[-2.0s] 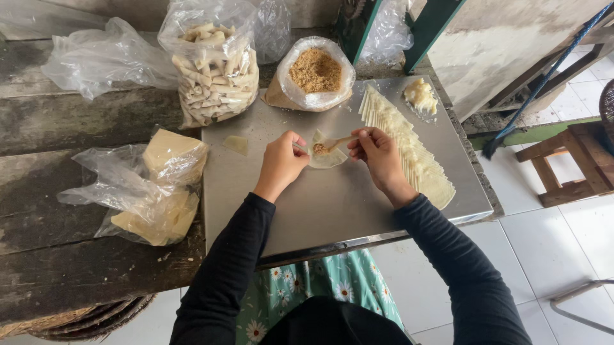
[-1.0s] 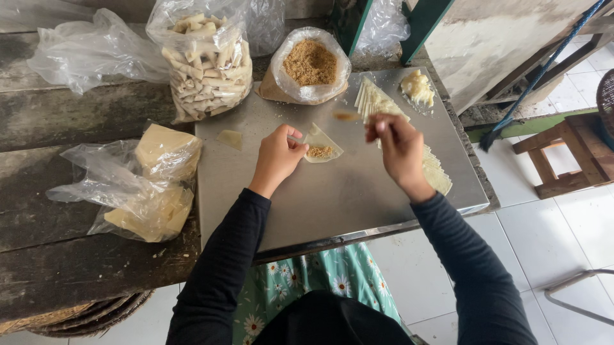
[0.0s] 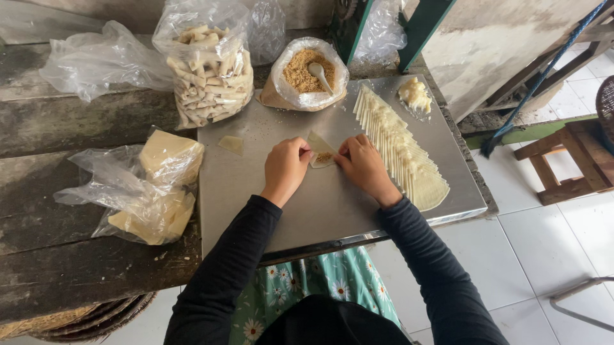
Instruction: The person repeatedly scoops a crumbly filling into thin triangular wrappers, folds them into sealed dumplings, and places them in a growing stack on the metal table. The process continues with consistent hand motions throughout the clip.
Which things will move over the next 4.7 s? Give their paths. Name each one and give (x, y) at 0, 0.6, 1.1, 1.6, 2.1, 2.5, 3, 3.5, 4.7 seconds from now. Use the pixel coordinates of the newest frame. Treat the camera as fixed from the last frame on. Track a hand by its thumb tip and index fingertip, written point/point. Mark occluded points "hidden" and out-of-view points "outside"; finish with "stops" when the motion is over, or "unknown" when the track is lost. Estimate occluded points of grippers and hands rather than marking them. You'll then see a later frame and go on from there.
thin triangular wrapper: (321, 152) (316, 151) (317, 150) (315, 149) (312, 147) (312, 150) (311, 143) (313, 144) (310, 128)
left hand: (312, 151)/(306, 150) (314, 153)/(309, 152) (312, 153)/(310, 150) (310, 167)/(309, 158) (312, 147)/(306, 145) (312, 147)/(308, 142) (310, 145)/(303, 146) (313, 145)/(308, 148) (305, 123)/(296, 118)
right hand: (337, 158)/(344, 153) (323, 155)/(323, 148) (325, 158)/(320, 150) (322, 164)/(315, 155) (315, 149)/(320, 148) (317, 149)/(322, 143) (319, 141)/(322, 141) (324, 146)/(322, 142) (314, 121)/(322, 117)

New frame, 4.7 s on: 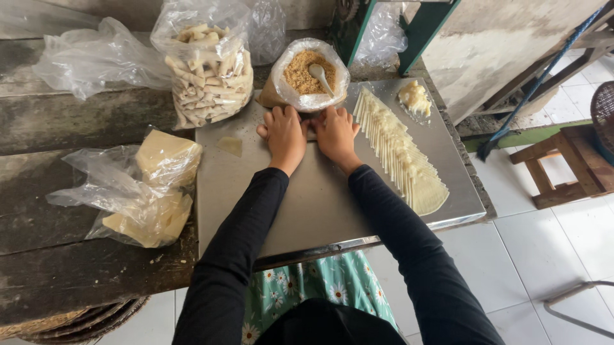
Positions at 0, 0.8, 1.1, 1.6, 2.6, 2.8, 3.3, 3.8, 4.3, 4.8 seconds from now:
thin triangular wrapper: (310, 129) (212, 11) hidden hidden hidden hidden hidden hidden hidden hidden
thin triangular wrapper: hidden hidden hidden (434, 200) (432, 125) (400, 109) (319, 156) (315, 145) (321, 161) (323, 157)
thin triangular wrapper: hidden hidden hidden (446, 196) (445, 124) (409, 109) (315, 156) (312, 141) (328, 145) (369, 120)
left hand: (305, 123)/(295, 119) (208, 6)/(189, 18) (342, 105)/(338, 101) (416, 201)/(412, 196) (419, 210)/(418, 196) (365, 161)/(365, 157) (299, 147)/(291, 142) (303, 150)/(297, 151) (312, 159)/(300, 154) (305, 157)/(303, 152)
right hand: (314, 122)/(322, 118) (333, 109)/(339, 107) (370, 114)/(377, 115) (424, 217)/(424, 196) (440, 99)/(434, 99) (408, 91)/(405, 89) (314, 139)/(316, 133) (310, 165)/(310, 161) (337, 134)/(335, 133) (370, 106)/(368, 103)

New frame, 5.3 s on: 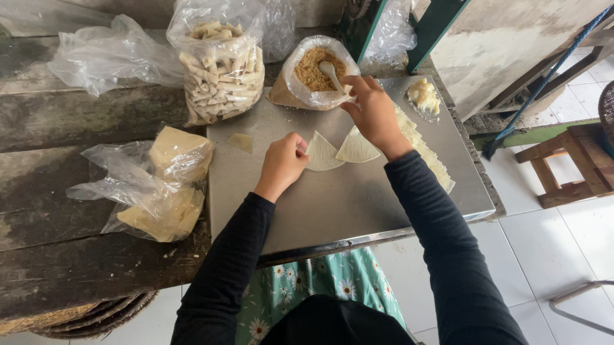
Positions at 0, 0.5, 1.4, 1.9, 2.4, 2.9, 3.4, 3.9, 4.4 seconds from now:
small white plastic spoon: (332, 76) (338, 64) (337, 133) (324, 159) (350, 123) (327, 77) stops
thin triangular wrapper: (322, 155) (321, 154) (314, 159) (314, 160) (313, 160) (316, 160) (318, 162) (310, 156) (309, 155)
left hand: (308, 156)/(304, 147) (310, 159)/(302, 147) (291, 160)/(291, 150) (292, 161)/(292, 150) (294, 159)/(292, 148) (306, 153)/(304, 140) (306, 160)/(308, 144) (303, 159)/(305, 146) (300, 170)/(301, 162)
right hand: (344, 107)/(345, 83) (351, 52)/(346, 54) (367, 121)/(356, 123) (345, 161)/(338, 157) (369, 132)/(364, 134) (336, 123)/(339, 109) (334, 167)/(339, 164) (316, 162)/(312, 156) (315, 171)/(305, 163)

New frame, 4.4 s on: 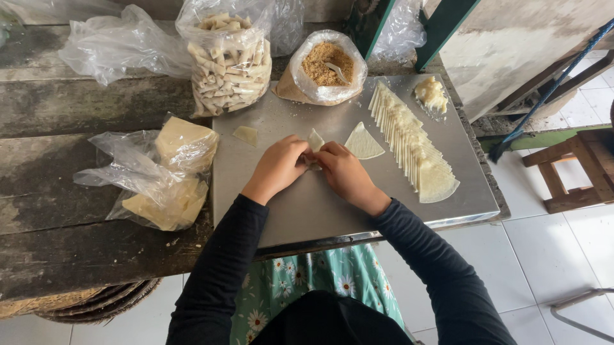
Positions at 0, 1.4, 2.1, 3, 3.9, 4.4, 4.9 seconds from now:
thin triangular wrapper: (315, 149) (313, 143) (313, 145) (314, 148) (305, 102) hidden hidden
left hand: (305, 164)/(307, 156) (312, 148)/(303, 144) (310, 147)/(304, 145) (309, 147)/(307, 147) (302, 102)/(297, 103) outside (320, 146)/(304, 136)
right hand: (320, 165)/(311, 157) (317, 148)/(324, 145) (316, 147)/(321, 142) (321, 145)/(320, 142) (339, 141)/(344, 138) (311, 156)/(313, 152) (343, 85)/(349, 56)

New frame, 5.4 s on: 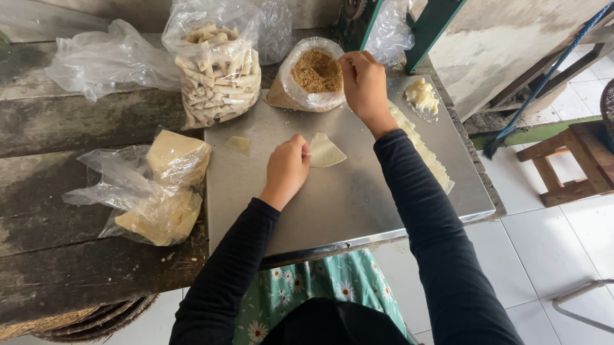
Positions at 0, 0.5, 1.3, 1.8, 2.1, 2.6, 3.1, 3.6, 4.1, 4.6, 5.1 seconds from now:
small white plastic spoon: (336, 65) (341, 69) (333, 158) (348, 152) (337, 72) (324, 77) stops
right hand: (345, 60)/(343, 58) (364, 62)/(354, 63) (349, 163)/(340, 158) (362, 162)/(355, 155) (352, 84)/(346, 75) (339, 153)/(346, 145) (338, 162)/(343, 160) (327, 168)/(323, 158) (327, 170)/(319, 162) (325, 169)/(321, 163) (319, 159)/(321, 153)

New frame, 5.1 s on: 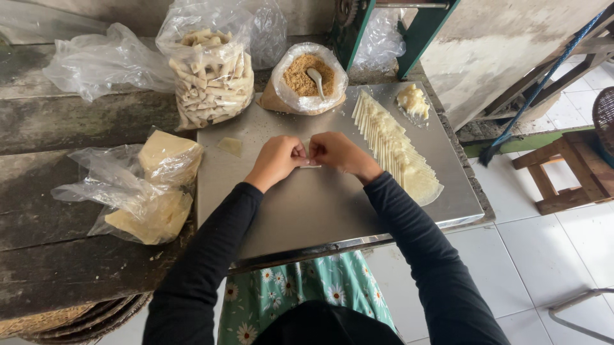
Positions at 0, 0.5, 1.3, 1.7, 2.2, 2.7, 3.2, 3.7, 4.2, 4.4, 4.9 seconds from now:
thin triangular wrapper: (309, 161) (309, 151) (310, 152) (308, 156) (308, 151) (308, 143) (311, 131) hidden hidden hidden hidden
left hand: (310, 162)/(301, 156) (309, 159)/(299, 158) (309, 158)/(302, 156) (305, 155)/(301, 157) (306, 152)/(304, 151) (301, 153)/(307, 142) (311, 133)/(307, 134) (209, 12)/(192, 19) (399, 198)/(402, 190) (405, 202)/(404, 199) (408, 192)/(409, 185)
right hand: (312, 161)/(315, 156) (313, 155)/(318, 152) (316, 153)/(317, 151) (315, 157)/(317, 154) (312, 152)/(313, 147) (325, 147)/(309, 137) (336, 149)/(317, 126) (338, 142)/(322, 125) (428, 135)/(425, 129) (429, 173)/(429, 165) (414, 209)/(416, 200)

